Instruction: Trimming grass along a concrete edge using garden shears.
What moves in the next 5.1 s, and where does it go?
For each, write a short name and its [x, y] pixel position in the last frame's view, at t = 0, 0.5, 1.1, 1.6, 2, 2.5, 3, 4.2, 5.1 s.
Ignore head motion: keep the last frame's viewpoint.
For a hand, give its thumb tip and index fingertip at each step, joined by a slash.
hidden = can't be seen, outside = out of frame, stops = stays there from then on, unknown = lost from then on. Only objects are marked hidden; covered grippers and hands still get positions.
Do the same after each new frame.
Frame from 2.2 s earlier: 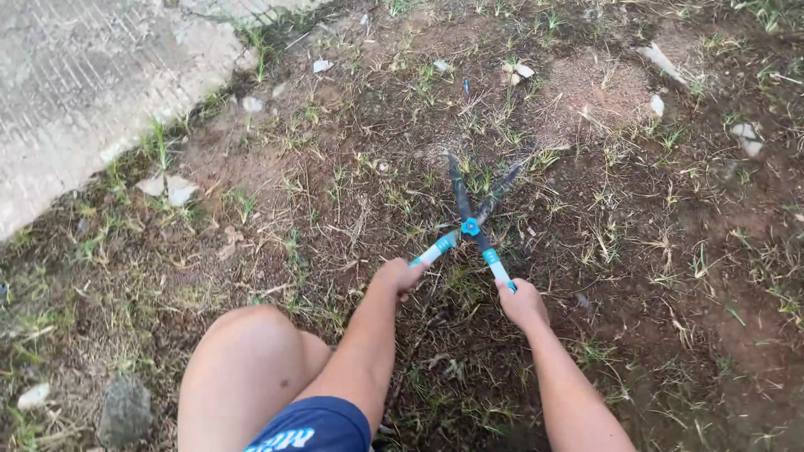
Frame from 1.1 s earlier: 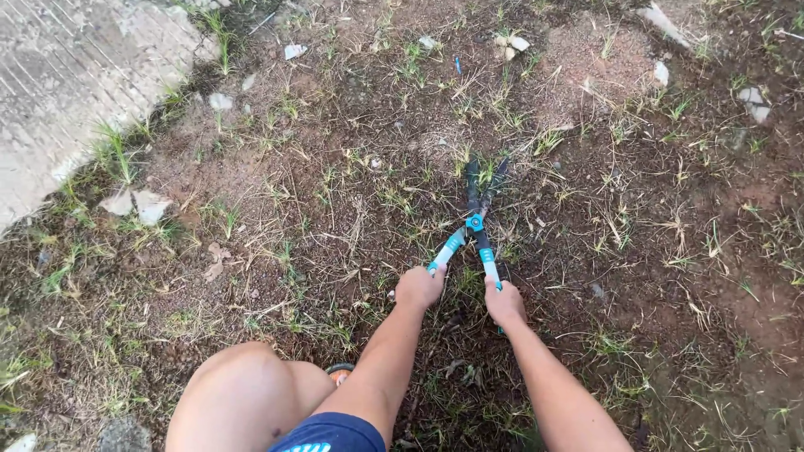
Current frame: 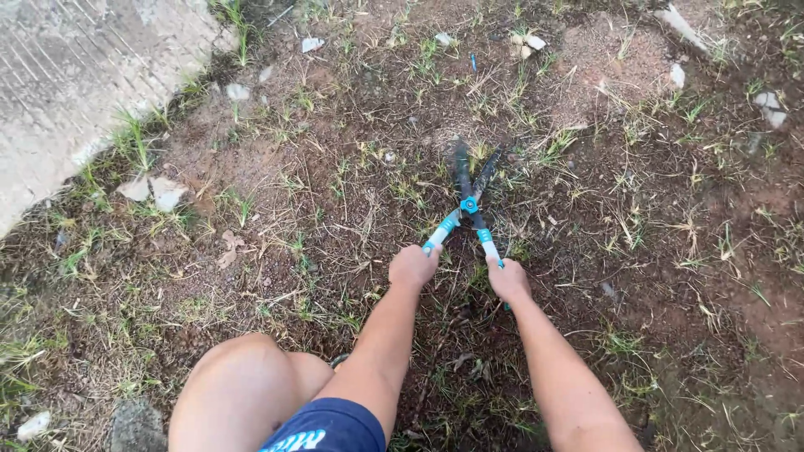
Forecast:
garden shears with teal and white handles: [469, 206] [469, 197] [496, 209] [493, 220] [510, 213] [530, 178] [537, 189] [604, 236] [519, 228]
left hand: [440, 248]/[421, 263] [446, 249]/[433, 265] [450, 247]/[430, 258] [448, 255]/[427, 264] [481, 263]/[464, 275] [496, 220]/[475, 235] [501, 224]/[481, 236] [545, 261]/[516, 263] [491, 276]/[471, 297]
right hand: [487, 257]/[494, 272] [470, 250]/[473, 268] [527, 261]/[534, 272] [503, 276]/[507, 293] [503, 264]/[504, 282] [534, 236]/[535, 254] [545, 245]/[545, 266] [617, 303]/[617, 321] [530, 285]/[536, 298]

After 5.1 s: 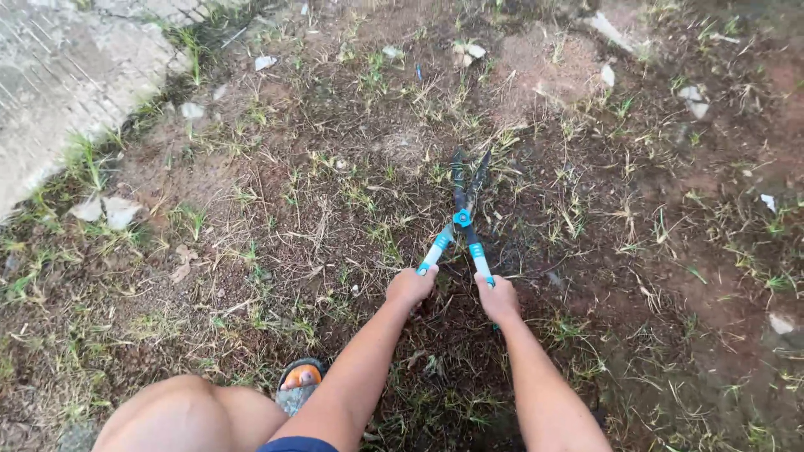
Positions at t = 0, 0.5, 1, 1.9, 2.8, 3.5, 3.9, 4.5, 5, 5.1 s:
garden shears with teal and white handles: [462, 218] [464, 205] [489, 168] [491, 180] [524, 171] [534, 163] [544, 171] [523, 168] [485, 94] [485, 46]
left hand: [436, 267]/[421, 290] [420, 236]/[406, 247] [452, 203]/[440, 204] [454, 214]/[440, 223] [475, 201]/[459, 207] [504, 208]/[490, 217] [508, 210]/[493, 219] [499, 225]/[482, 240] [466, 172]/[457, 200] [463, 143]/[454, 174]
right hand: [477, 274]/[486, 287] [464, 259]/[465, 282] [498, 218]/[501, 237] [493, 229]/[493, 252] [534, 225]/[538, 243] [531, 214]/[536, 232] [534, 222]/[536, 243] [521, 226]/[528, 241] [491, 180]/[502, 195] [494, 148]/[505, 162]

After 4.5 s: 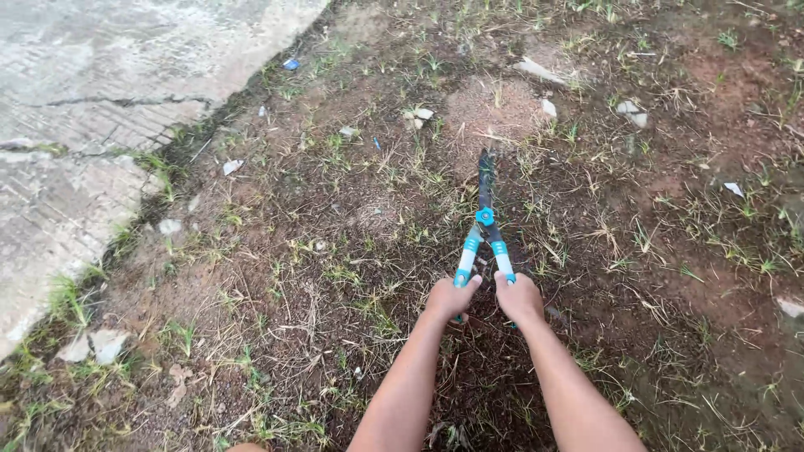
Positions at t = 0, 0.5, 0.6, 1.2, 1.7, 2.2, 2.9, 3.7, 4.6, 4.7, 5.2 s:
garden shears with teal and white handles: [485, 217] [425, 164] [412, 127] [88, 12] [17, 150] [122, 193] [151, 185] [178, 200] [179, 200] [180, 199] [156, 200]
left hand: [475, 277]/[463, 295] [427, 238]/[426, 265] [415, 215]/[415, 243] [126, 132]/[150, 170] [14, 229]/[26, 254] [119, 242]/[124, 269] [164, 224]/[170, 250] [196, 233]/[206, 255] [196, 224]/[210, 242] [199, 223]/[214, 240] [182, 222]/[203, 239]
right hand: [497, 273]/[509, 286] [451, 241]/[466, 252] [443, 214]/[459, 223] [185, 87]/[191, 124] [127, 163]/[144, 174] [192, 188]/[213, 191] [201, 189]/[221, 197] [225, 198]/[243, 198] [227, 207]/[246, 211] [226, 207]/[246, 212] [208, 207]/[227, 208]

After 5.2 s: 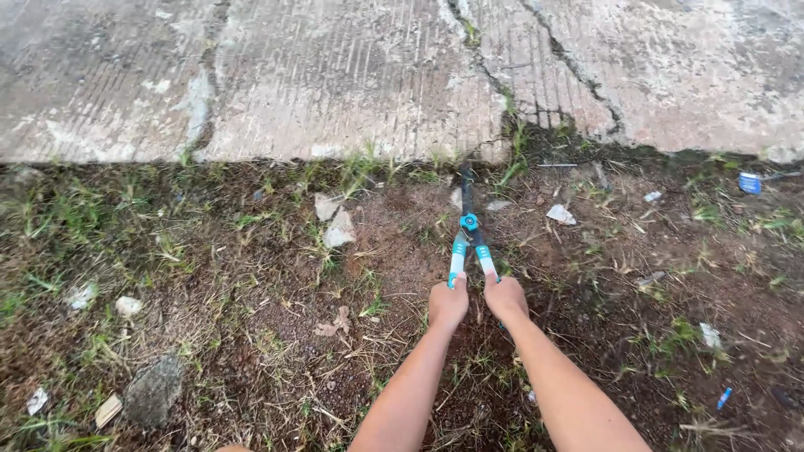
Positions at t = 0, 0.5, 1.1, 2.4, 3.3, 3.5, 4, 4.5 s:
garden shears with teal and white handles: [469, 222] [443, 216] [371, 154] [385, 227] [364, 225] [367, 223] [367, 218] [382, 200]
left hand: [461, 274]/[456, 296] [408, 253]/[393, 270] [360, 227]/[347, 241] [358, 274]/[345, 289] [349, 275]/[340, 291] [360, 273]/[352, 291] [341, 264]/[328, 281] [370, 247]/[360, 265]
right hand: [490, 272]/[499, 281] [443, 272]/[436, 289] [383, 218]/[386, 243] [422, 269]/[436, 275] [386, 271]/[399, 279] [383, 269]/[396, 280] [405, 255]/[422, 264] [417, 236]/[432, 245]

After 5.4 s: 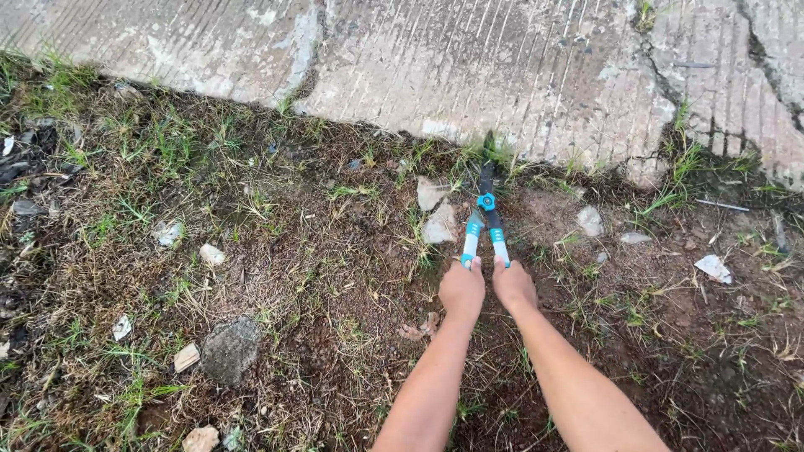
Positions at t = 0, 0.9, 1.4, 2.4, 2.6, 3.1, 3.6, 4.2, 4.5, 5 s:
garden shears with teal and white handles: [486, 202] [502, 242] [497, 244] [462, 214] [463, 211] [420, 231] [406, 220] [373, 248] [367, 256] [377, 246]
left hand: [477, 258]/[463, 273] [474, 296]/[455, 307] [479, 302]/[466, 318] [450, 268]/[438, 285] [450, 268]/[440, 285] [389, 283]/[376, 296] [404, 275]/[396, 294] [342, 303]/[335, 316] [344, 311]/[339, 326] [354, 302]/[350, 317]
right hand: [499, 257]/[511, 270] [517, 300]/[528, 314] [504, 302]/[512, 315] [474, 267]/[482, 280] [477, 266]/[485, 278] [466, 271]/[479, 281] [428, 270]/[440, 282] [422, 282]/[438, 286] [410, 292]/[424, 298] [421, 284]/[435, 291]

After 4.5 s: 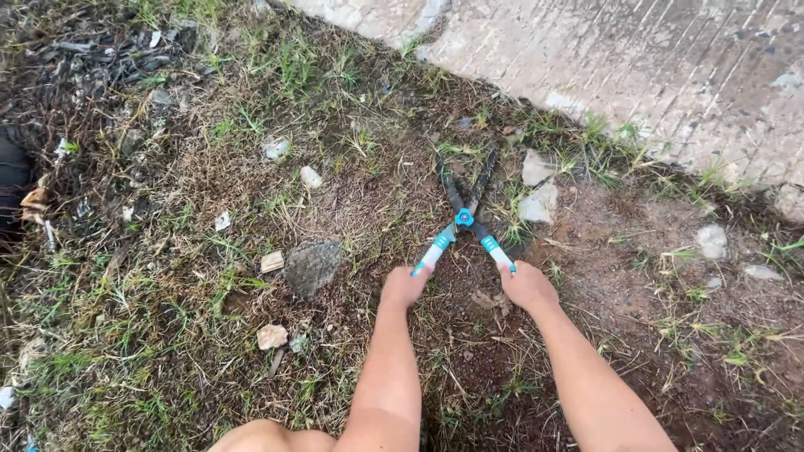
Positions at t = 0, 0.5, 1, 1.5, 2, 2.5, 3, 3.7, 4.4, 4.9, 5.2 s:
garden shears with teal and white handles: [465, 218] [478, 211] [464, 203] [471, 203] [466, 189] [481, 173] [569, 193] [525, 219] [513, 212] [490, 239] [484, 241]
left hand: [430, 266]/[418, 278] [444, 259]/[433, 273] [449, 258]/[438, 275] [457, 265]/[448, 283] [454, 241]/[444, 260] [471, 240]/[467, 257] [543, 259]/[529, 276] [494, 273]/[476, 289] [481, 275]/[469, 292] [458, 294]/[444, 306] [462, 298]/[451, 315]
right hand: [501, 265]/[511, 274] [511, 261]/[521, 272] [483, 253]/[492, 266] [496, 254]/[505, 266] [482, 242]/[493, 253] [501, 233]/[513, 243] [571, 257]/[578, 276] [558, 270]/[566, 284] [560, 264]/[571, 273] [526, 289]/[535, 298] [516, 293]/[527, 301]

